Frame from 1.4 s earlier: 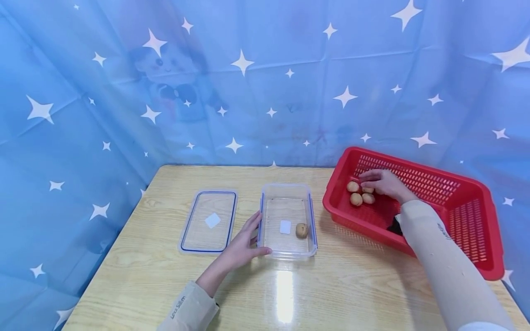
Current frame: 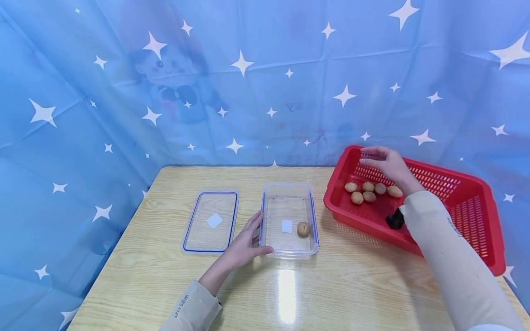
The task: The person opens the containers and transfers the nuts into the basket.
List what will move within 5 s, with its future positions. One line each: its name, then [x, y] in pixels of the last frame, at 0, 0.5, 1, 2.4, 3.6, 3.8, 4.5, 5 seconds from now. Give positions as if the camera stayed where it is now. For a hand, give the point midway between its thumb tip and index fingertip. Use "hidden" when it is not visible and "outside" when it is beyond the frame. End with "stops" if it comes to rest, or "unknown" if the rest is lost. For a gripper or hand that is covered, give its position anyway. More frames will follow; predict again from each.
light brown walnut: [303, 230] [303, 230] [303, 230] [303, 230] [303, 230] [299, 232] [285, 239] [275, 245]
right hand: [369, 155] [364, 148] [354, 148] [325, 168] [290, 225] [285, 234] [290, 244] [282, 247]

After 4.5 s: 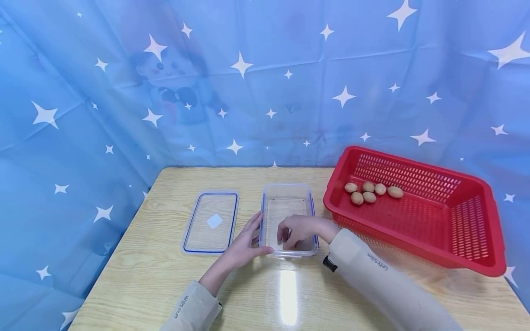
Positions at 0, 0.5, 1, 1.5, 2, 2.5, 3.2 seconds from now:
light brown walnut: [285, 240] [275, 245] [270, 242] [296, 196] [350, 159] [374, 166] hidden
right hand: [289, 245] [282, 247] [276, 245] [304, 197] [358, 160] [383, 165] unknown

